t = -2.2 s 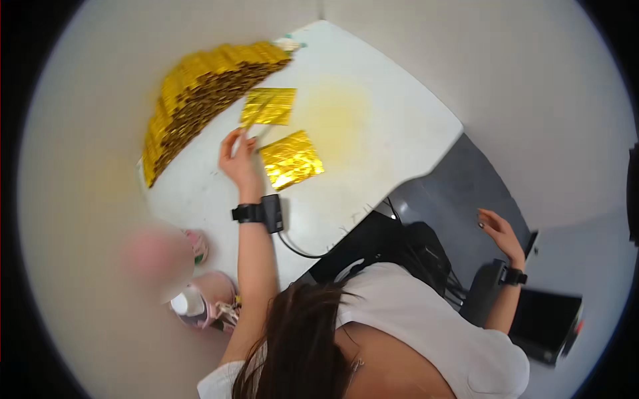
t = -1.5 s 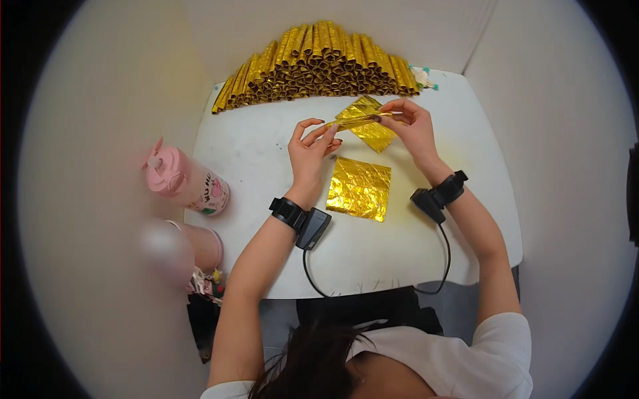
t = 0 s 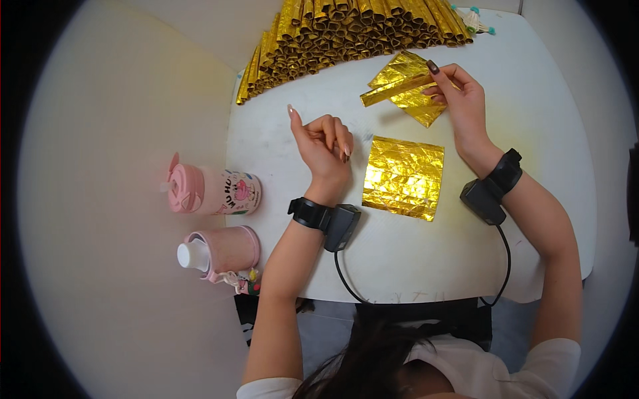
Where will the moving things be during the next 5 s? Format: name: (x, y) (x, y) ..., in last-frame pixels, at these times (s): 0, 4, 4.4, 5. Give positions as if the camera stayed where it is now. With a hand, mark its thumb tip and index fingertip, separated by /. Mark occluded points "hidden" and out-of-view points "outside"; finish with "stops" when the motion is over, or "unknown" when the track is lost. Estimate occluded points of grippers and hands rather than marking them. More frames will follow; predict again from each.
rolled gold foil tube: (397, 89) (399, 90) (410, 55) (419, 105)
right hand: (433, 71)/(428, 77) (427, 75)/(427, 81) (448, 56)/(445, 56) (458, 92)/(453, 89)

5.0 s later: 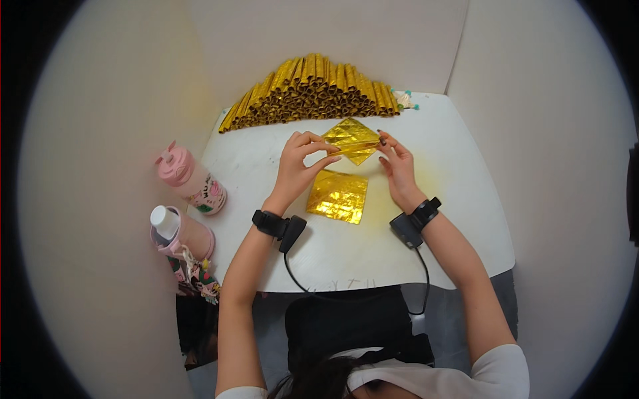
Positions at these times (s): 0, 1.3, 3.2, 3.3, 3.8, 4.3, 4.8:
rolled gold foil tube: (353, 148) (350, 152) (325, 136) (313, 139) (298, 138) (306, 152) (305, 155)
left hand: (336, 160)/(333, 149) (329, 159)/(328, 155) (320, 141)/(321, 131) (314, 137)/(315, 134) (300, 144)/(297, 143) (309, 157)/(309, 148) (307, 161)/(311, 149)
right hand: (381, 142)/(378, 141) (371, 149)/(369, 149) (337, 135)/(334, 130) (337, 128)/(334, 119) (314, 148)/(310, 146) (320, 149)/(319, 151) (322, 155)/(319, 156)

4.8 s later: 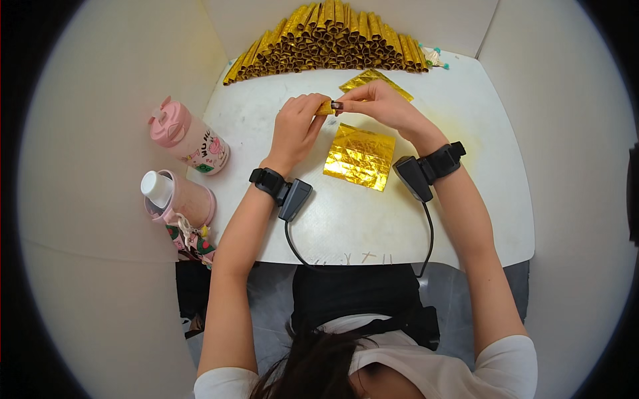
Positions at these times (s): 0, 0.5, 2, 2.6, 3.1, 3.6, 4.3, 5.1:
rolled gold foil tube: (319, 108) (313, 107) (344, 115) (345, 95) (317, 4) hidden hidden hidden
square gold foil sheet: (359, 157) (359, 157) (359, 157) (359, 157) (359, 157) (359, 157) (332, 137) (293, 111)
left hand: (321, 114)/(327, 101) (327, 113)/(329, 104) (346, 115)/(357, 118) (322, 98)/(339, 99) (316, 90)/(338, 96) (364, 144)/(356, 113) (329, 133)/(330, 113) (298, 117)/(293, 111)
right hand: (339, 107)/(335, 109) (340, 105)/(342, 107) (359, 104)/(352, 97) (367, 90)/(359, 77) (315, 4)/outside (391, 78)/(381, 68) (403, 148)/(383, 114) (393, 119)/(393, 118)

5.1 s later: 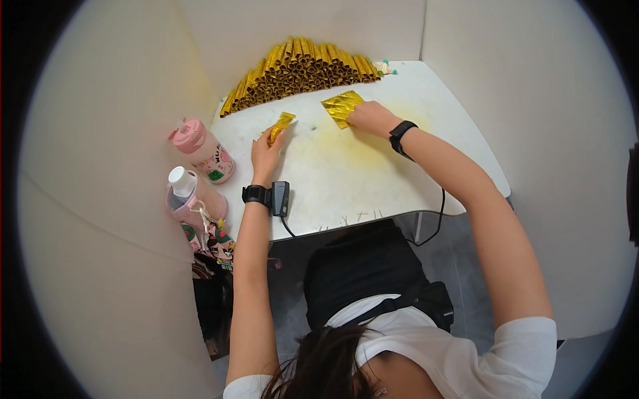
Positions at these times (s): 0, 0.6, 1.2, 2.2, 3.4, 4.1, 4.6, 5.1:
square gold foil sheet: (281, 128) (290, 143) (290, 133) stops
pile of gold foil tubes: (298, 73) (298, 73) (298, 73) (304, 75) (303, 74) (310, 69) (310, 65) (305, 60)
left hand: (284, 133)/(279, 131) (282, 130)/(284, 125) (286, 111)/(282, 103) (226, 82)/(224, 88) (247, 78)/(246, 86) (266, 63)/(269, 74) (274, 60)/(281, 71) (275, 59)/(285, 66)
right hand: (358, 122)/(358, 122) (354, 118)/(352, 118) (332, 118)/(333, 121) (374, 65)/(371, 61) (345, 67)/(343, 56) (355, 49)/(347, 49) (349, 46)/(340, 52) (338, 48)/(331, 51)

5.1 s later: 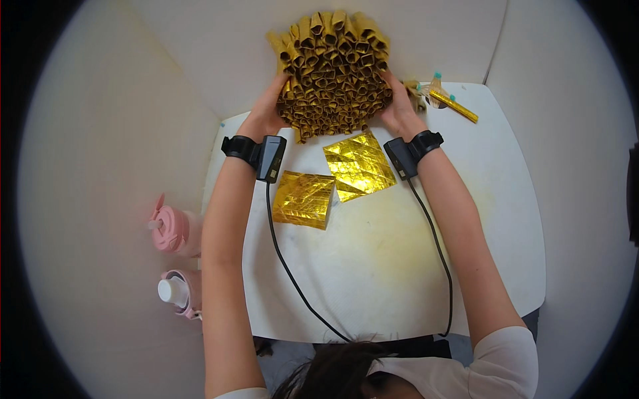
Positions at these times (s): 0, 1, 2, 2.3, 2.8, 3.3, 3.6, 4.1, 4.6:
pile of gold foil tubes: (332, 77) (323, 101) (329, 102) stops
left hand: (286, 71)/(302, 77) (255, 108)/(240, 106) (235, 154)/(228, 133) (230, 133)/(222, 119) (244, 125)/(229, 114) (236, 129)/(224, 131) (231, 129)/(225, 129) (262, 60)/(252, 69) (240, 118)/(236, 114)
right hand: (384, 65)/(371, 63) (382, 85)/(382, 56) (451, 110)/(457, 98) (451, 113)/(455, 102) (417, 115)/(432, 91) (420, 95)/(428, 73) (356, 53)/(364, 40) (350, 53)/(356, 52) (429, 93)/(434, 76)

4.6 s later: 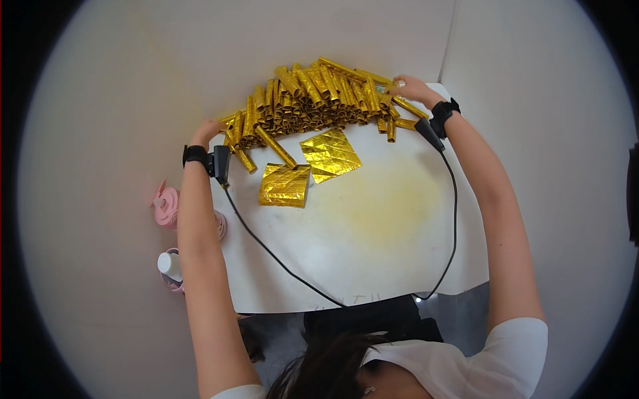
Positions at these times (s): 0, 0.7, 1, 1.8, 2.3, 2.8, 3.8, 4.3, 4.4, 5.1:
left hand: (228, 125)/(224, 123) (234, 144)/(217, 135) (223, 150)/(211, 144) (280, 132)/(256, 128) (270, 139)/(251, 125) (284, 141)/(256, 151) (288, 143)/(285, 135) (263, 117)/(261, 110) (264, 104)/(262, 95) (291, 80)/(284, 70)
right hand: (388, 90)/(392, 76) (379, 126)/(387, 103) (407, 99)/(407, 88) (300, 52)/(300, 48) (381, 78)/(376, 67) (389, 128)/(397, 100) (415, 103)/(413, 88) (308, 61)/(313, 48) (303, 62)/(310, 48) (388, 106)/(390, 90)

